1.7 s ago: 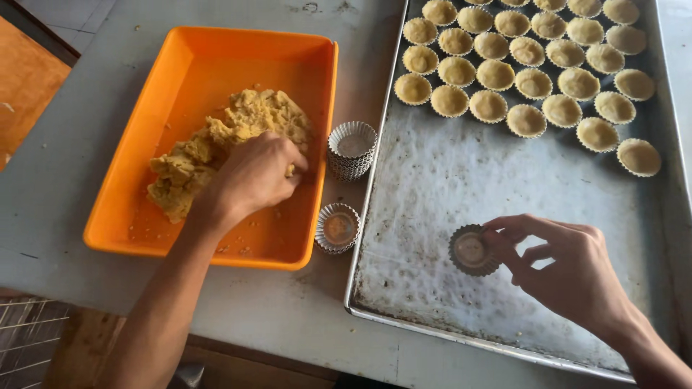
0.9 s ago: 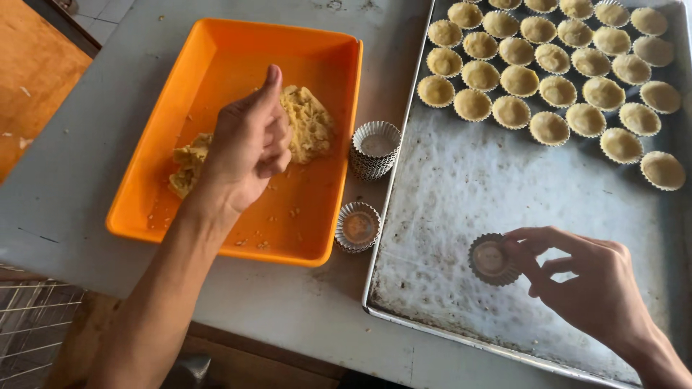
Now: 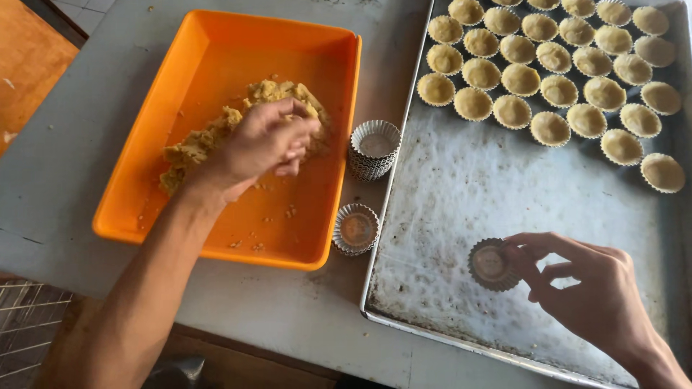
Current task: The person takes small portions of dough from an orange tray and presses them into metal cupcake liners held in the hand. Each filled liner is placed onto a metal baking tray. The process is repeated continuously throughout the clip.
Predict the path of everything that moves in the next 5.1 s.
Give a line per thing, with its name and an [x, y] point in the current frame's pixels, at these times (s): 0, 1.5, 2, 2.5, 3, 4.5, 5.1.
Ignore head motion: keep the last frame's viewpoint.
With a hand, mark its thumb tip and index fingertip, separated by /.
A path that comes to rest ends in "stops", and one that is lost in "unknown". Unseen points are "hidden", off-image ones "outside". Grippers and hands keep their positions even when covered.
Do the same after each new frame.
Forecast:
fluted metal cupcake liner: [494, 264] [495, 264] [495, 265] [495, 265] [500, 263] [519, 249] [526, 260]
small portion of yellow dough: [307, 112] hidden [256, 118] [319, 139] [390, 163] [526, 251] [526, 255]
left hand: [318, 132]/[318, 134] [224, 83]/[237, 148] [231, 83]/[264, 90] [210, 85]/[248, 154] [389, 109]/[412, 141] [528, 248]/[528, 238] [533, 279]/[544, 236]
right hand: [512, 263]/[505, 253] [516, 261]/[506, 253] [515, 262]/[507, 253] [515, 264]/[508, 256] [521, 257]/[513, 248] [516, 267]/[520, 228] [535, 267]/[541, 254]

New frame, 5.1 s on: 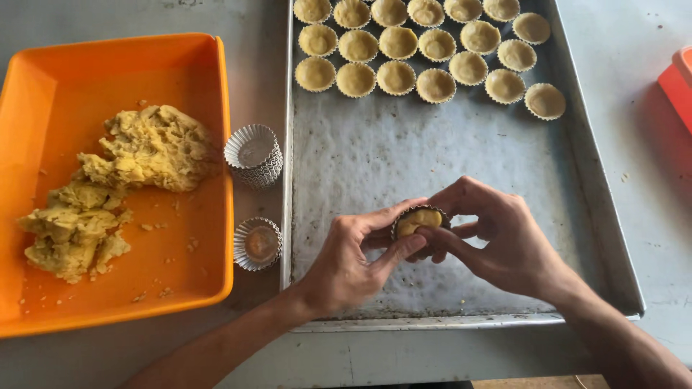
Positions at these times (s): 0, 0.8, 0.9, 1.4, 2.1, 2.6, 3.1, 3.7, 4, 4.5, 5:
fluted metal cupcake liner: [419, 228] [424, 241] [422, 241] [419, 242] [424, 242] [406, 214] [409, 221] [410, 217] [407, 210] [411, 213] [423, 205]
small portion of yellow dough: [418, 224] [424, 241] [422, 242] [419, 241] [423, 242] [406, 214] [409, 220] [410, 216] [407, 210] [411, 212] [423, 203]
left hand: [424, 248]/[430, 200] [422, 242]/[429, 205] [421, 235]/[431, 205] [420, 239]/[430, 206] [432, 256]/[433, 207] [395, 210]/[407, 188] [402, 222]/[411, 199] [403, 218]/[409, 190] [401, 216]/[403, 187] [401, 215]/[401, 192] [422, 246]/[421, 211]
right hand: [429, 232]/[434, 218] [424, 235]/[418, 232] [425, 235]/[417, 241] [427, 252]/[415, 249] [433, 224]/[417, 230] [410, 263]/[417, 212] [429, 244]/[413, 226] [431, 244]/[420, 231] [430, 240]/[415, 226] [439, 245]/[416, 233] [448, 232]/[433, 214]

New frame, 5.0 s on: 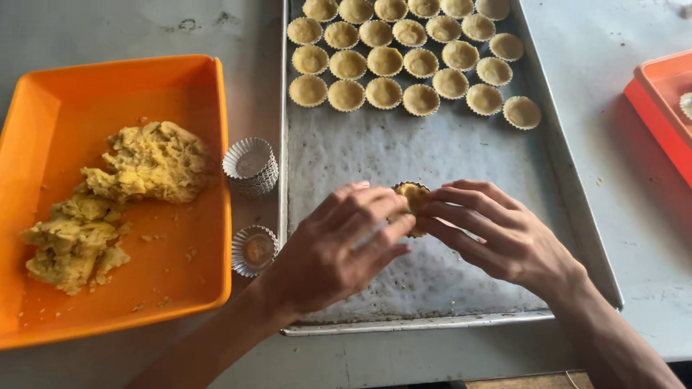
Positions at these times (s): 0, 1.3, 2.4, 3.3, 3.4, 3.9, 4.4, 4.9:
fluted metal cupcake liner: [411, 209] [396, 227] stops
small portion of yellow dough: [411, 206] [396, 223] stops
left hand: [411, 247]/[409, 214] [388, 242]/[394, 239] [385, 240]/[390, 239] [378, 241]/[391, 245] [379, 242]/[387, 246] [380, 241]/[386, 242] [382, 238]/[391, 233] [384, 237]/[387, 236]
right hand: [435, 233]/[420, 216] [417, 253]/[405, 242] [427, 251]/[405, 238] [406, 260]/[397, 241] [418, 254]/[400, 242] [423, 255]/[406, 241] [422, 250]/[409, 237] [419, 253]/[403, 239]

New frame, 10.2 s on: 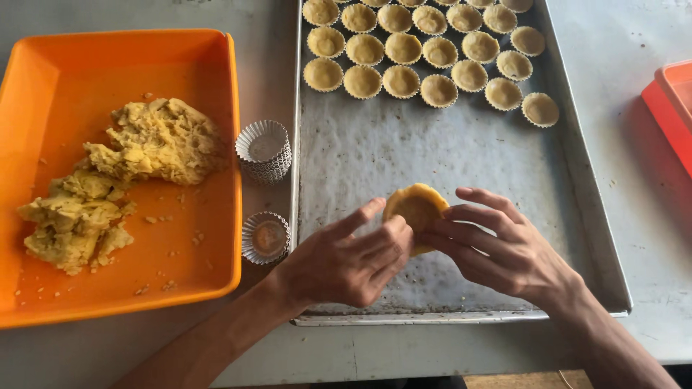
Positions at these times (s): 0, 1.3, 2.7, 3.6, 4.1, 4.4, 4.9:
fluted metal cupcake liner: [416, 218] [415, 218] [431, 229] [430, 231] stops
small portion of yellow dough: [416, 217] [415, 218] [431, 229] [430, 231] stops
left hand: [407, 239]/[406, 236] [403, 238]/[404, 234] [406, 247]/[411, 238] [412, 244]/[416, 238] [413, 251]/[419, 240] [410, 246]/[415, 241] [413, 255]/[419, 243]
right hand: [437, 244]/[428, 236] [437, 247]/[432, 231] [430, 232]/[412, 216] [429, 240]/[411, 212] stops

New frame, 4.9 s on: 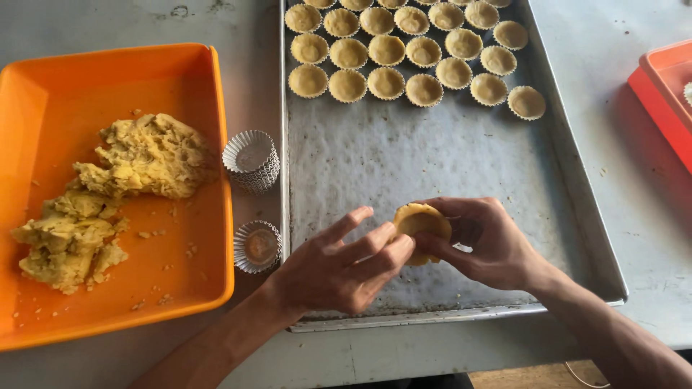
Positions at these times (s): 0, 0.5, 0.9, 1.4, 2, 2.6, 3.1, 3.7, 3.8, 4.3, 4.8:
small portion of yellow dough: [421, 232] [418, 227] [415, 224] [415, 236] [422, 232] [416, 233] [421, 229] [410, 242] [412, 244] [412, 235] [413, 244]
left hand: [400, 254]/[406, 242] [396, 242]/[402, 235] [366, 229]/[402, 190] [410, 225]/[413, 209] [393, 212]/[399, 200] [411, 226]/[402, 203] [386, 204]/[395, 184] [404, 222]/[405, 213] [402, 221]/[404, 216] [389, 207]/[400, 207] [401, 223]/[406, 216]
right hand: [417, 239]/[402, 215] [419, 234]/[402, 212] [419, 233]/[402, 204] [421, 230]/[406, 210] [428, 231]/[411, 209] [420, 233]/[412, 203] [423, 219]/[414, 205] [416, 225]/[404, 213] [414, 226]/[402, 217] [418, 221]/[408, 207] [414, 227]/[403, 210]

